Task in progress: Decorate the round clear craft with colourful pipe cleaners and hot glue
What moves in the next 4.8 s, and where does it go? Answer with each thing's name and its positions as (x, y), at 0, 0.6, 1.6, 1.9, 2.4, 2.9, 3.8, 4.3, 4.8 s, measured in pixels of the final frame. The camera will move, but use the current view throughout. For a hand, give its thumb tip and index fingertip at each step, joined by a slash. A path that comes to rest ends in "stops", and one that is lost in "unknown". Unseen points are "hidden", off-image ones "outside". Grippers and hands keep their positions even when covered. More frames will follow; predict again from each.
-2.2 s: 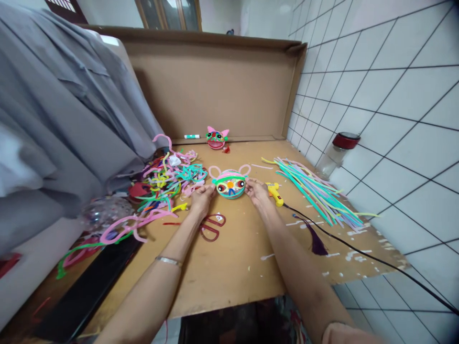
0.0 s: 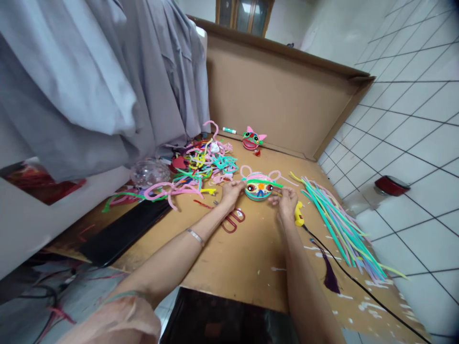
left hand: (250, 181)/(244, 187) (251, 183)/(239, 180) (249, 185)/(243, 182) (250, 185)/(243, 181) (249, 182)/(242, 178) (251, 183)/(247, 178) stops
right hand: (283, 184)/(283, 190) (285, 183)/(286, 189) (281, 190)/(283, 191) (281, 190)/(284, 188) (278, 186)/(278, 186) (277, 188)/(274, 188) (277, 185)/(275, 189) stops

